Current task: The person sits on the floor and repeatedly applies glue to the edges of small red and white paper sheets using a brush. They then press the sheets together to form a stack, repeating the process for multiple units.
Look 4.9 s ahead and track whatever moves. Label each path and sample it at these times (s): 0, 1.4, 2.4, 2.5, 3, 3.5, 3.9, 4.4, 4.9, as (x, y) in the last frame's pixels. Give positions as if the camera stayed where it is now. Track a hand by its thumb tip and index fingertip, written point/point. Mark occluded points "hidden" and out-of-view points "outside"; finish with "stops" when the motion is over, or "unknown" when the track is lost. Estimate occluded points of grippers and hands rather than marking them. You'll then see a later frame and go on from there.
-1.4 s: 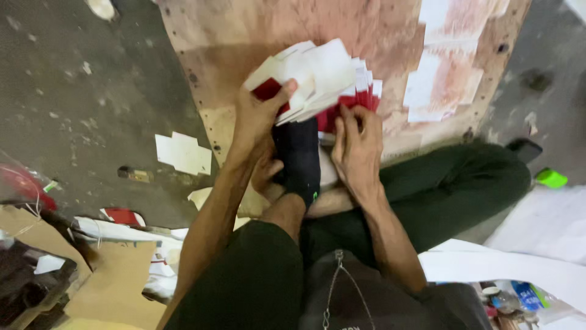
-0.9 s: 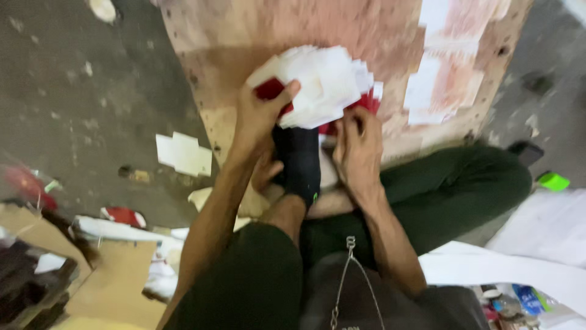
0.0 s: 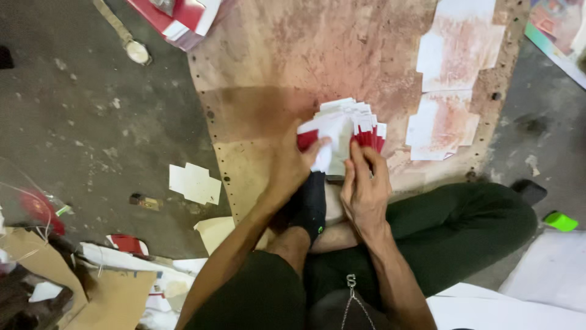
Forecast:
stack of red and white paper sheets: (339, 134) (341, 128) (336, 121) (324, 131) (324, 123) (345, 135) (342, 128) (347, 141) (343, 159)
left hand: (325, 126)/(309, 102) (315, 136)/(307, 125) (314, 131)/(304, 119) (310, 131)/(303, 121) (292, 128)/(290, 121) (331, 155)/(317, 118) (334, 150)/(346, 127) (339, 160)/(335, 112) (335, 123)/(337, 88)
right hand: (346, 142)/(350, 125) (336, 168)/(347, 151) (342, 157)/(346, 147) (346, 153)/(348, 146) (327, 163)/(345, 151) (344, 157)/(347, 146) (353, 151)/(351, 129) (397, 113)/(416, 99) (343, 156)/(367, 121)

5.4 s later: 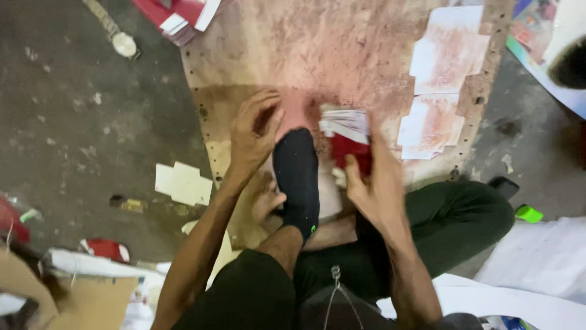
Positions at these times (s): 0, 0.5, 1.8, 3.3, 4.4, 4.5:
stack of red and white paper sheets: (348, 145) (321, 122) (352, 123) (322, 116) (336, 114) (332, 130)
left hand: (281, 102)/(277, 90) (323, 123)/(327, 108) (335, 144)/(348, 94) (325, 132)/(308, 95) (322, 106)/(324, 101) (320, 103)/(324, 98)
right hand: (351, 144)/(376, 97) (345, 123)/(348, 106) (325, 183)/(353, 117) (347, 171)/(392, 117) (330, 137)/(368, 105) (325, 144)/(358, 118)

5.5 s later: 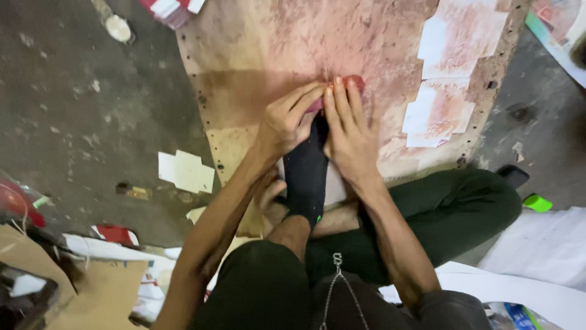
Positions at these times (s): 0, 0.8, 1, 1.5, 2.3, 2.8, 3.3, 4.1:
stack of red and white paper sheets: (333, 94) (344, 114) (342, 125) (333, 127) (354, 43) (364, 54) (383, 45) (381, 53)
left hand: (319, 106)/(326, 83) (328, 114)/(334, 96) (332, 119)/(338, 103) (330, 115)/(333, 93) (309, 68)/(327, 41) (357, 55)/(363, 38) (350, 50)/(372, 28) (345, 82)/(369, 49)
right hand: (334, 118)/(344, 87) (344, 109)/(352, 91) (340, 116)/(352, 89) (367, 100)/(374, 68) (386, 48)/(427, 5) (341, 73)/(397, 36) (344, 69)/(409, 39) (491, 48)/outside

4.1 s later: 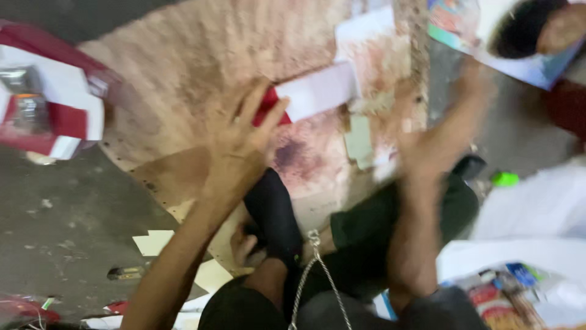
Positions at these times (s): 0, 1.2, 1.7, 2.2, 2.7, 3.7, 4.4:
stack of red and white paper sheets: (298, 97) (286, 108) (288, 99) (283, 102) (288, 98) (287, 111) (286, 110)
round black pounding tool with wooden handle: (536, 29) (315, 98) (312, 121) (363, 80) (301, 123) (317, 96) (349, 101)
left hand: (274, 132)/(282, 100) (290, 124)/(260, 83) (283, 123)/(255, 81) (283, 117)/(252, 80) (278, 120)/(260, 81) (290, 129)/(266, 94) (294, 125)/(306, 102)
right hand: (394, 74)/(487, 28) (309, 112)/(321, 79) (289, 113)/(302, 79) (349, 82)/(359, 57) (292, 128)/(303, 90) (305, 115)/(327, 79) (338, 101)/(366, 77)

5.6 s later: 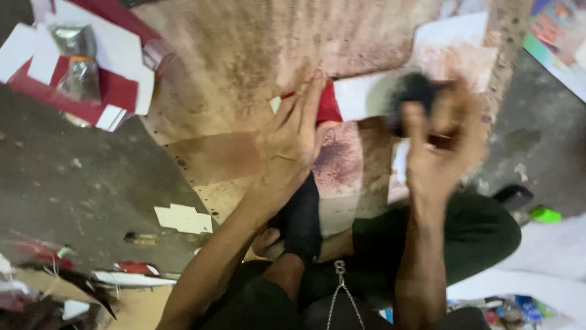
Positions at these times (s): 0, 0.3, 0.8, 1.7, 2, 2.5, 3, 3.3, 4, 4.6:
stack of red and white paper sheets: (341, 99) (332, 100) (356, 102) (368, 85) (411, 72) (385, 78) (309, 161) (325, 160) (312, 151) (307, 172)
round black pounding tool with wooden handle: (421, 105) (387, 77) outside outside stops
left hand: (340, 115)/(315, 66) (339, 119)/(310, 71) (321, 120)/(331, 103) (357, 68)/(377, 18) (384, 88)/(416, 30) (364, 71)/(372, 55) (315, 163)/(309, 142) (308, 181)/(307, 162) (294, 157)/(310, 131) (297, 184)/(304, 160)
right hand: (405, 112)/(448, 89) (363, 84)/(406, 40) (573, 73)/outside (374, 113)/(415, 47) (393, 120)/(445, 59) (403, 139)/(419, 118) (338, 165)/(350, 166) (330, 165)/(345, 168) (509, 174)/(583, 149) (465, 155)/(479, 158)

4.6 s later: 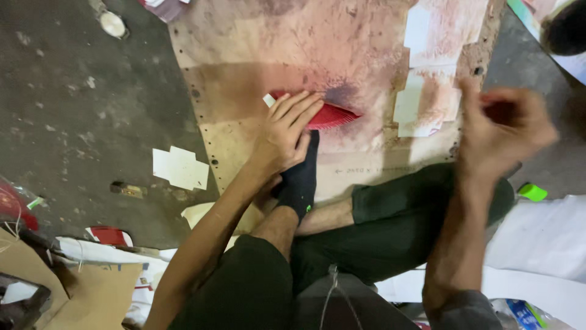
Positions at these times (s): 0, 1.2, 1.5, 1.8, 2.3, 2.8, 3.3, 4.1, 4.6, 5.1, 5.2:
stack of red and white paper sheets: (319, 112) (326, 91) (327, 102) (326, 100) (324, 101) (321, 100) (322, 89) (325, 93) (319, 91) (323, 91) (322, 82)
left hand: (306, 128)/(319, 96) (319, 128)/(324, 95) (324, 131)/(325, 95) (324, 132)/(325, 97) (325, 132)/(323, 97) (326, 129)/(323, 91) (326, 125)/(323, 90) (323, 126)/(323, 88) (316, 123)/(311, 87) stops
right hand: (469, 90)/(482, 89) (352, 88)/(364, 76) (354, 87)/(364, 75) (351, 90)/(361, 78) (353, 87)/(362, 75) (348, 85)/(361, 67) (344, 79)/(357, 63) (342, 82)/(354, 68) (340, 73)/(348, 62) (344, 75)/(355, 66) (342, 76)/(353, 61)

